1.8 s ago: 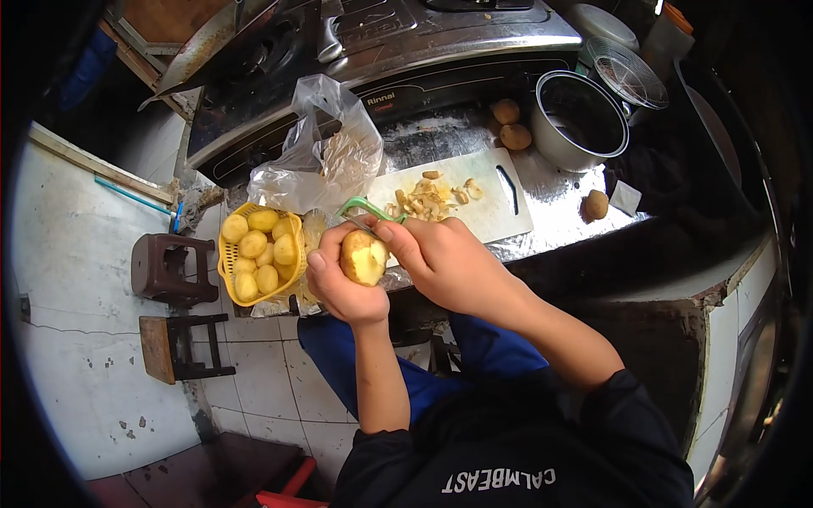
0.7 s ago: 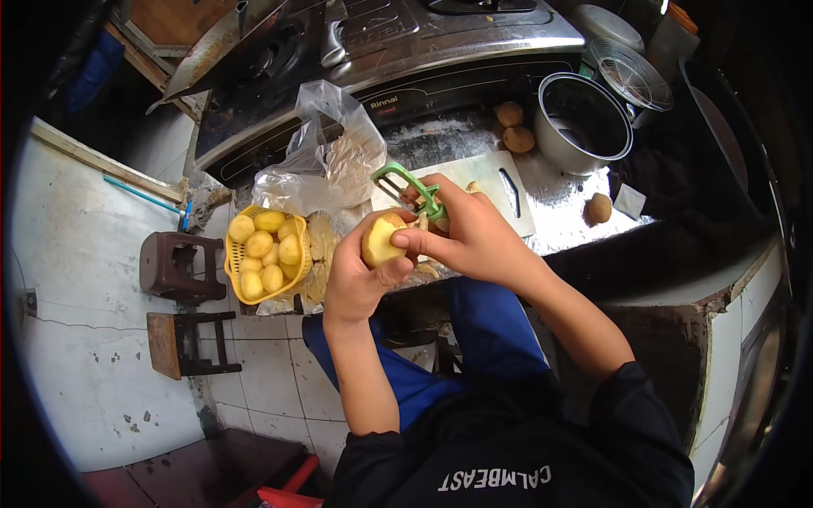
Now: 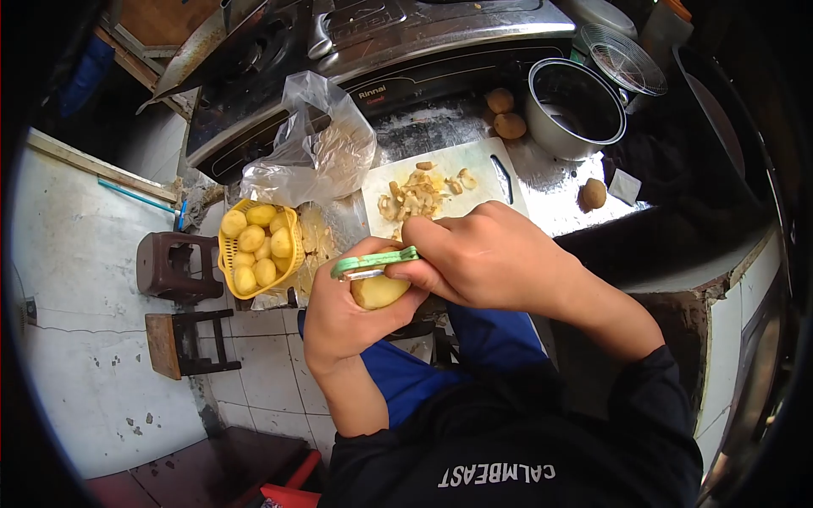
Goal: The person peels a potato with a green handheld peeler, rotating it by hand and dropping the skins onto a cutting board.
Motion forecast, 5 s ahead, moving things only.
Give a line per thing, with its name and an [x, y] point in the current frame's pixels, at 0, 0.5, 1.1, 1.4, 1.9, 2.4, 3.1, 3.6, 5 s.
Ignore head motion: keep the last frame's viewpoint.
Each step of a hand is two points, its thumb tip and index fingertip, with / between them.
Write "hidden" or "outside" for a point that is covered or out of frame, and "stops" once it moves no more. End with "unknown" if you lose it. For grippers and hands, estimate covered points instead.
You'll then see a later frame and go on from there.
partly peeled potato: [379, 287] [379, 289] [377, 253] [371, 249] [375, 271] [373, 234] [372, 228] [384, 254] [337, 275]
green handheld peeler: [377, 260] [380, 261] [420, 175] [386, 248] [370, 235] [394, 160] [419, 150] [393, 194] [347, 240]
left hand: [425, 296]/[412, 255] [414, 309]/[409, 269] [414, 272]/[406, 242] [409, 258]/[390, 225] [420, 253]/[383, 227] [407, 230]/[383, 202] [401, 230]/[372, 194] [352, 218]/[402, 207] [299, 244]/[329, 232]
right hand: [402, 275]/[436, 250] [404, 274]/[437, 250] [422, 196]/[446, 195] [400, 265]/[437, 252] [384, 257]/[427, 246] [387, 188]/[420, 190] [401, 199]/[412, 178] [382, 236]/[393, 222] [365, 262]/[391, 243]

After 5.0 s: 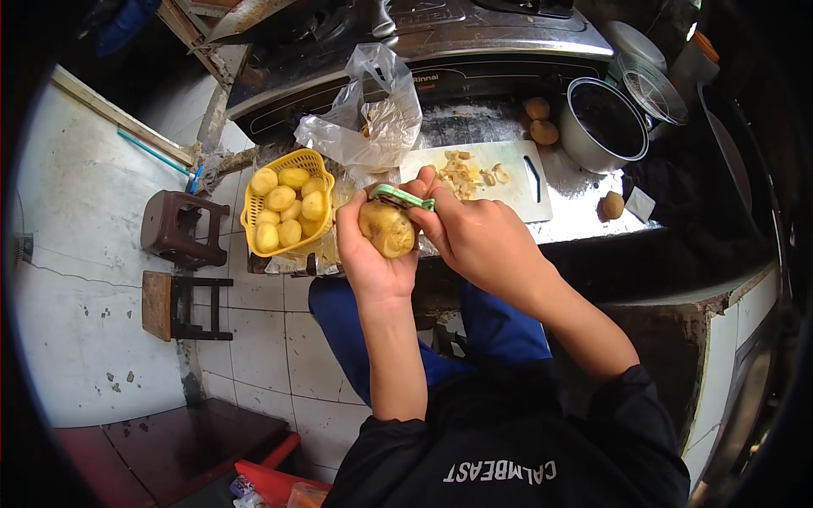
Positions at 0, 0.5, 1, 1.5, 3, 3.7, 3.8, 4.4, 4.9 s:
partly peeled potato: [386, 229] [408, 202] [390, 204] [398, 199] [414, 204] [394, 189] [397, 190] [404, 191] [393, 191]
green handheld peeler: [403, 197] [435, 164] [461, 155] [410, 188] [421, 167] [420, 187] [410, 195] [438, 151] [468, 138]
left hand: [352, 194]/[388, 185] [381, 173]/[408, 154] [368, 181]/[384, 167] [370, 180]/[387, 179] [391, 169]/[423, 150] [377, 171]/[387, 170] [374, 173]/[385, 174] [382, 170]/[396, 166] [375, 170]/[386, 160]
right hand: [418, 219]/[442, 207] [421, 183]/[443, 200] [453, 172]/[473, 188] [416, 205]/[448, 214] [426, 184]/[447, 184] [433, 199]/[455, 204] [423, 210]/[447, 208] [436, 171]/[458, 181] [450, 166]/[459, 157]

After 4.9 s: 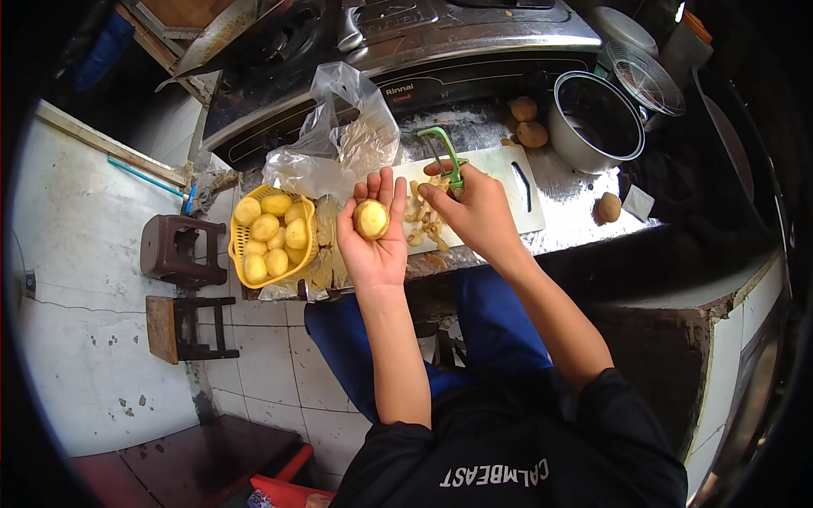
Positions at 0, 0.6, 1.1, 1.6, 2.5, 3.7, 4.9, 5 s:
partly peeled potato: [371, 220] [376, 216] [377, 217] [392, 221] [377, 256] [363, 244] [398, 245] [405, 246]
green handheld peeler: [445, 156] [386, 214] [430, 162] [402, 208] [386, 257] [436, 158] [417, 204] [412, 217]
left hand: [351, 199]/[360, 188] [359, 201]/[366, 198] [359, 201]/[366, 199] [366, 194]/[403, 170] [343, 225]/[374, 224] [339, 218]/[370, 229] [377, 218]/[399, 224] [378, 219]/[402, 218]
right hand: [426, 190]/[437, 177] [392, 232]/[422, 229] [428, 180]/[450, 197] [391, 254]/[405, 198] [399, 273]/[441, 260] [431, 171]/[452, 185] [405, 265]/[422, 217] [398, 280]/[411, 214]

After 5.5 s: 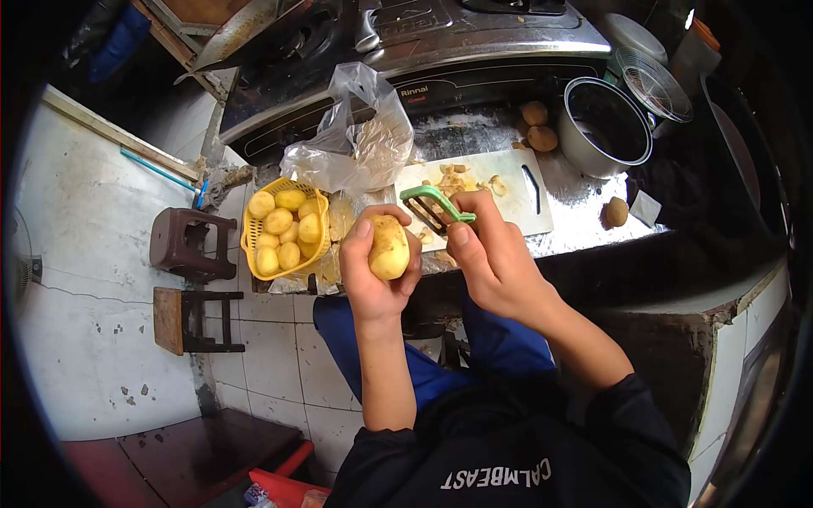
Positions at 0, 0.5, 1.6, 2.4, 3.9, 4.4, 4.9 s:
partly peeled potato: [387, 248] [395, 289] [402, 287] [388, 244] [387, 246] [404, 228] [384, 257]
green handheld peeler: [438, 208] [400, 257] [378, 234] [447, 164] [413, 172] [416, 202] [412, 229]
left hand: [355, 221]/[399, 222] [366, 250]/[406, 252] [372, 261]/[403, 248] [365, 220]/[392, 230] [350, 223]/[393, 227] [370, 207]/[407, 208] [342, 241]/[392, 211]
right hand: [448, 230]/[450, 212] [418, 277]/[453, 265] [397, 241]/[422, 237] [438, 187]/[459, 193] [419, 197]/[443, 197] [405, 245]/[431, 216] [405, 266]/[413, 227]

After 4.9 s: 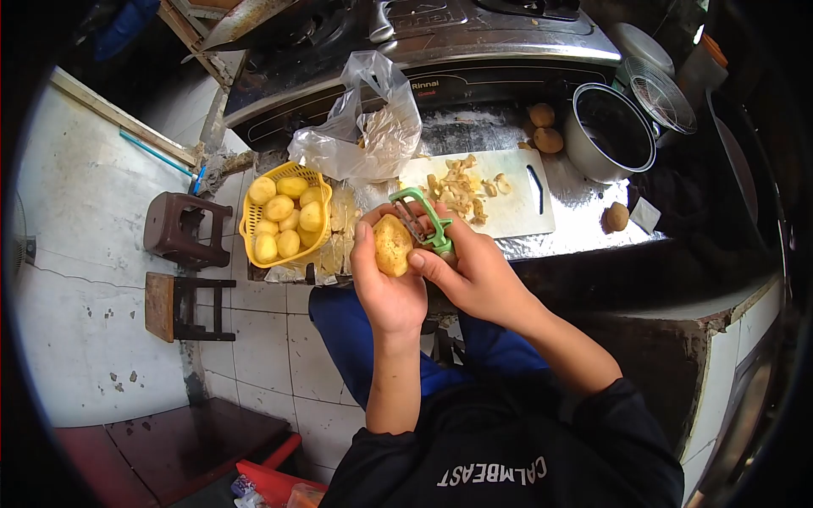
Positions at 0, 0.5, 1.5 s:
partly peeled potato: [393, 246] [375, 259] [384, 238]
green handheld peeler: [423, 220] [379, 274] [402, 157]
left hand: [350, 229]/[402, 200] [345, 234]/[379, 239] [342, 217]/[381, 190]
right hand: [415, 257]/[424, 218] [397, 289]/[427, 269] [397, 188]/[411, 194]

